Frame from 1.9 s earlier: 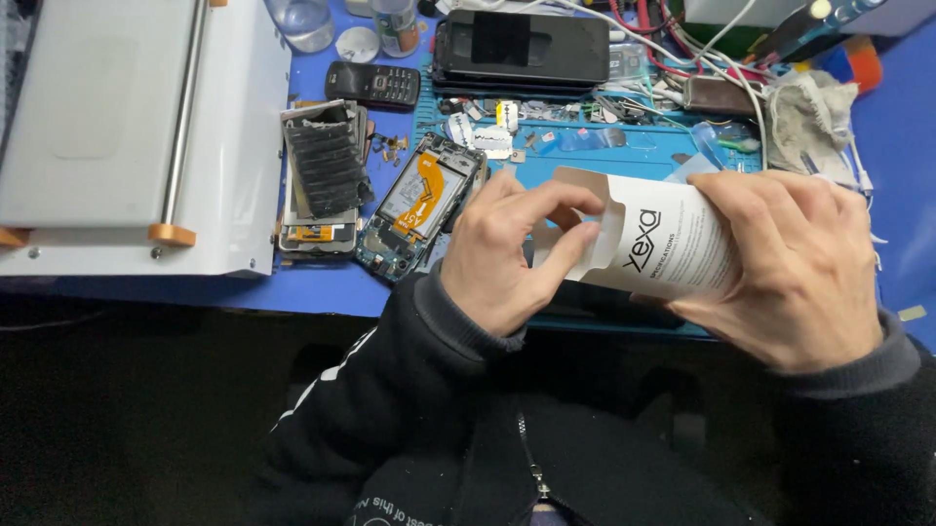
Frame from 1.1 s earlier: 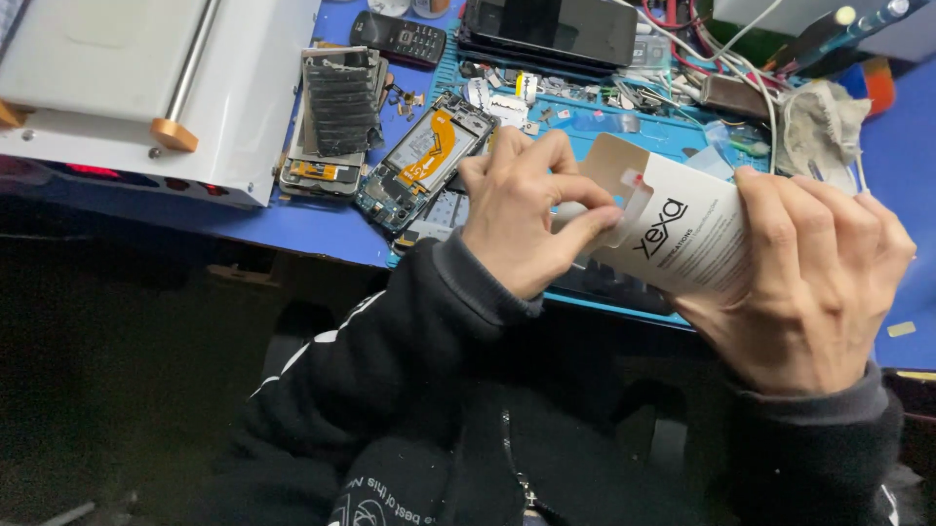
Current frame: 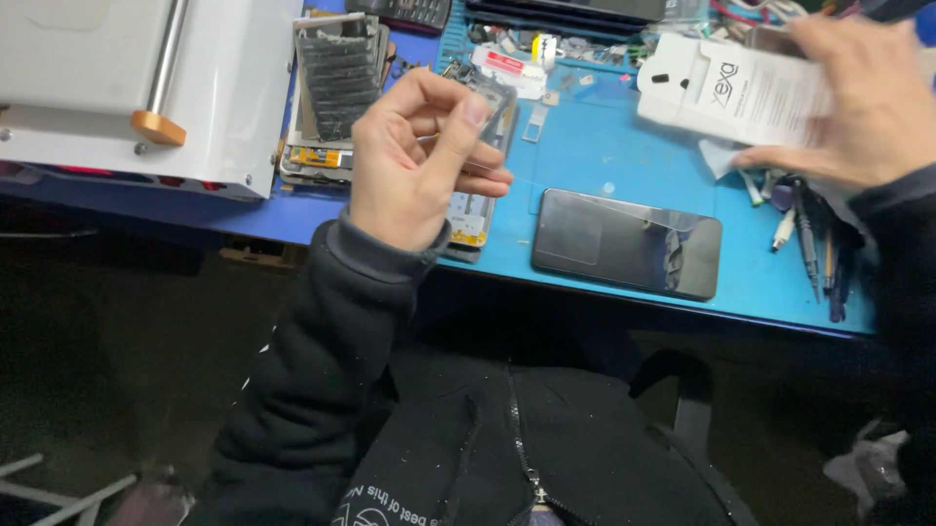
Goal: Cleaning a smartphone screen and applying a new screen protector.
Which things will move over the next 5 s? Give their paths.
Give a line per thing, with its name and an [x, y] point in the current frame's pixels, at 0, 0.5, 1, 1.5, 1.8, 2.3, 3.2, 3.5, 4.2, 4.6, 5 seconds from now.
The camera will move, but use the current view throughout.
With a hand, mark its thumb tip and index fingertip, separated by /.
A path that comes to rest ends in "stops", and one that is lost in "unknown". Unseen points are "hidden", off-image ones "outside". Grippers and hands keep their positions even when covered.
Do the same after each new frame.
white cardboard screen protector package: [760, 99] [730, 171] stops
clear glass screen protector: [490, 114] [740, 238] [629, 261] [609, 259] [609, 262] [612, 271] [637, 276] [633, 284] [630, 276] [633, 276] [663, 284]
left hand: [478, 106]/[478, 108] [649, 216]/[646, 190] [488, 275]/[503, 260] [525, 294]/[522, 257] [522, 291]/[524, 255] [533, 297]/[532, 260] [544, 305]/[538, 264] [538, 304]/[533, 263] [530, 296]/[538, 264] [511, 289]/[531, 276] [541, 276]/[587, 278]
right hand: [751, 166]/[803, 23] [719, 258]/[731, 262] [666, 319]/[660, 207] [652, 335]/[647, 214] [650, 339]/[648, 216] [644, 347]/[639, 227] [717, 338]/[720, 309] [709, 353]/[711, 318] [656, 346]/[667, 264] [656, 352]/[663, 261] [692, 375]/[687, 253]

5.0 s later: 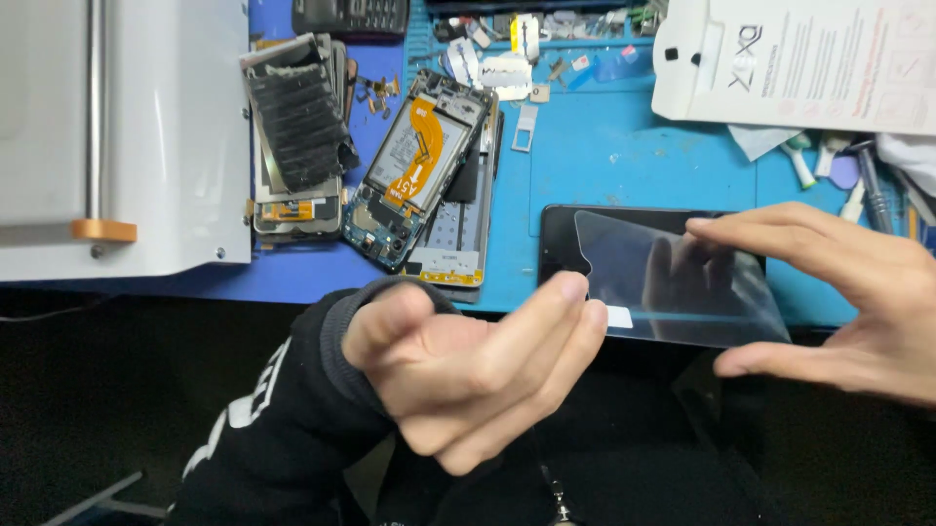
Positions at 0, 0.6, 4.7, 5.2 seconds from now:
clear glass screen protector: [676, 281] [799, 261] hidden hidden
left hand: [522, 314]/[575, 306] [750, 280]/[794, 258] [593, 287]/[622, 135] [527, 297]/[486, 149]
right hand: [729, 363]/[709, 226] [801, 353]/[806, 244] unknown

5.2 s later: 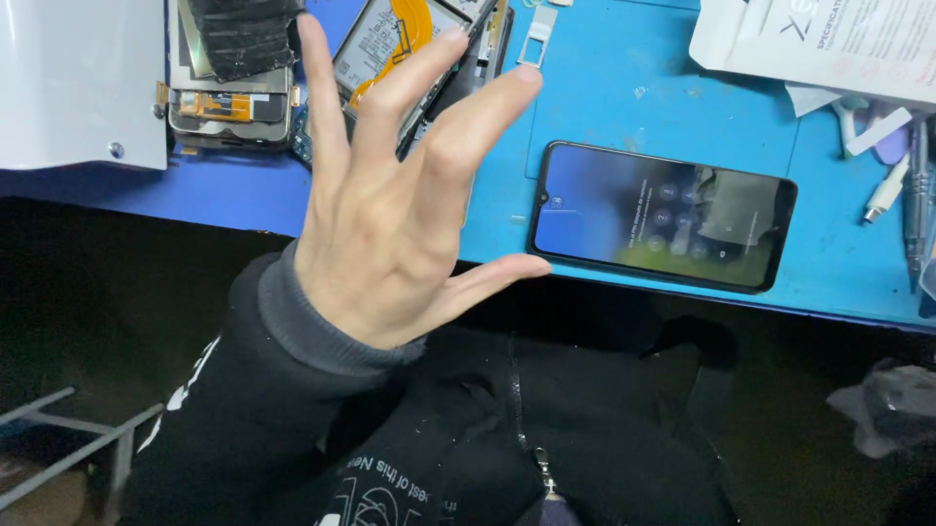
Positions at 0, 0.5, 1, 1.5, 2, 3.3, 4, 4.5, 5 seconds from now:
clear glass screen protector: hidden [851, 252] [681, 232] [677, 232] [676, 234] [677, 238] [665, 233] [671, 236] [681, 238]
left hand: [539, 285]/[536, 97] [553, 281]/[548, 203] [540, 284]/[529, 228] [528, 271]/[531, 229] [525, 275]/[530, 236] [529, 282]/[529, 235] [545, 278]/[536, 208] [553, 285]/[553, 216] [574, 296]/[561, 226]

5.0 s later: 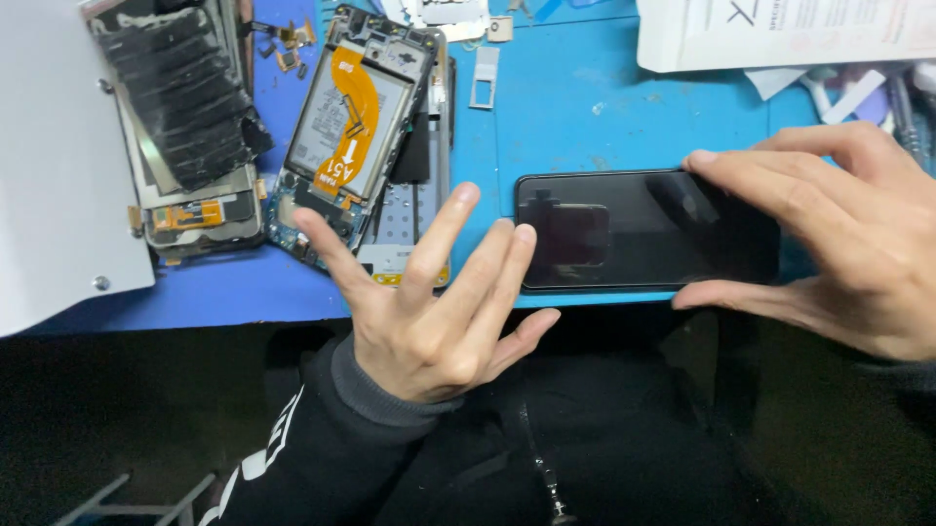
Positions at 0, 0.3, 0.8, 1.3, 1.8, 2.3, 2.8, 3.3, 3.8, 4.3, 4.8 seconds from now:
clear glass screen protector: [648, 229] [653, 222] [661, 219] [662, 223] [667, 220] [672, 232] stops
left hand: [545, 313]/[515, 242] [555, 310]/[519, 233] [560, 309]/[520, 234] [559, 313]/[520, 239] [552, 310]/[522, 236] [506, 266]/[522, 230] [499, 265]/[516, 233] [497, 261]/[517, 228] stops
right hand: [707, 301]/[702, 155] [724, 291]/[772, 120] [763, 296]/[834, 122] [770, 298]/[822, 139] [817, 301]/[841, 182] [556, 430]/[578, 269] [523, 419]/[566, 247] [551, 399]/[579, 235] [574, 393]/[597, 235] [583, 392]/[608, 236] [594, 394]/[622, 239]

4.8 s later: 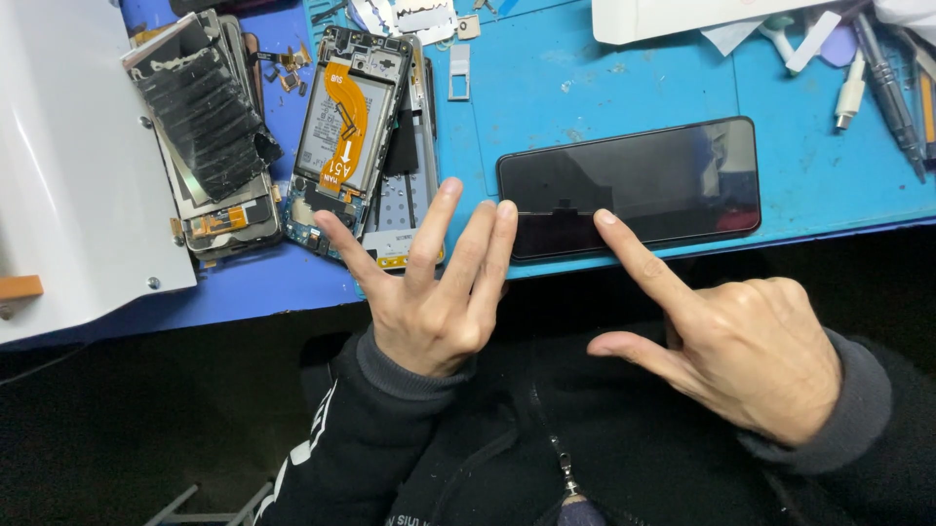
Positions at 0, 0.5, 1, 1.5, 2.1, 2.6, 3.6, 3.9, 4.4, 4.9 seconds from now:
left hand: [488, 237]/[503, 209] [487, 237]/[502, 209] [487, 235]/[502, 210] [482, 238]/[503, 209] [482, 244]/[503, 209] [483, 244]/[502, 210] [486, 245]/[500, 207] [489, 254]/[498, 208] stops
right hand: [596, 359]/[605, 211] [620, 356]/[632, 220] [636, 355]/[647, 222] [614, 344]/[629, 208] [607, 326]/[627, 190] [610, 318]/[627, 185] [647, 316]/[671, 192] [662, 319]/[688, 195] [688, 323]/[715, 205] [705, 333]/[735, 216]

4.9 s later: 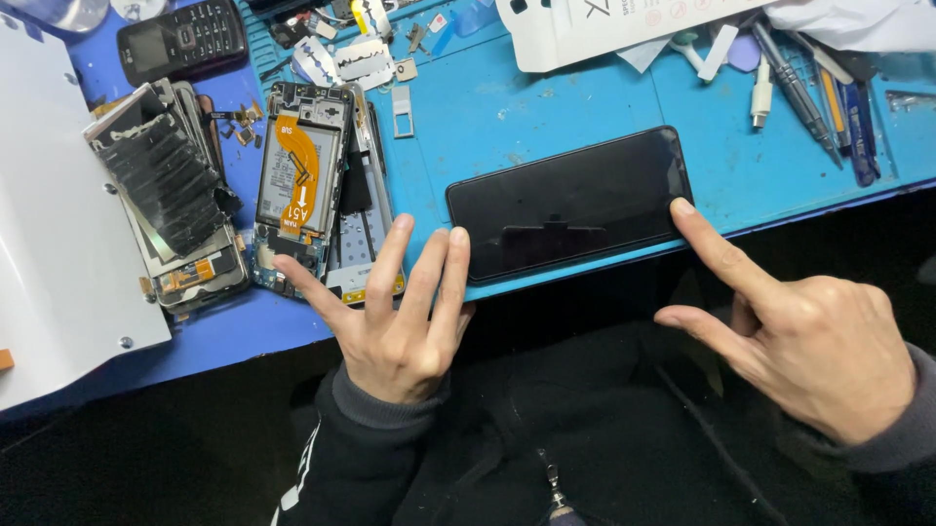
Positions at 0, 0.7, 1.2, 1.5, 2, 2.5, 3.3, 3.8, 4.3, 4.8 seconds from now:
left hand: [459, 280]/[461, 235] [458, 285]/[459, 238] [506, 305]/[440, 207] [507, 287]/[451, 161] [477, 280]/[414, 116] [487, 294]/[457, 153] [494, 289]/[426, 149] [489, 292]/[425, 147] [482, 293]/[455, 186] [489, 297]/[460, 190]
right hand: [675, 335]/[687, 221] [638, 290]/[665, 153] [715, 264]/[733, 184] [663, 291]/[678, 208] [523, 314]/[525, 230] [470, 345]/[464, 245] [676, 275]/[705, 190] [454, 323]/[450, 225] [511, 311]/[503, 212] [695, 248]/[735, 166]

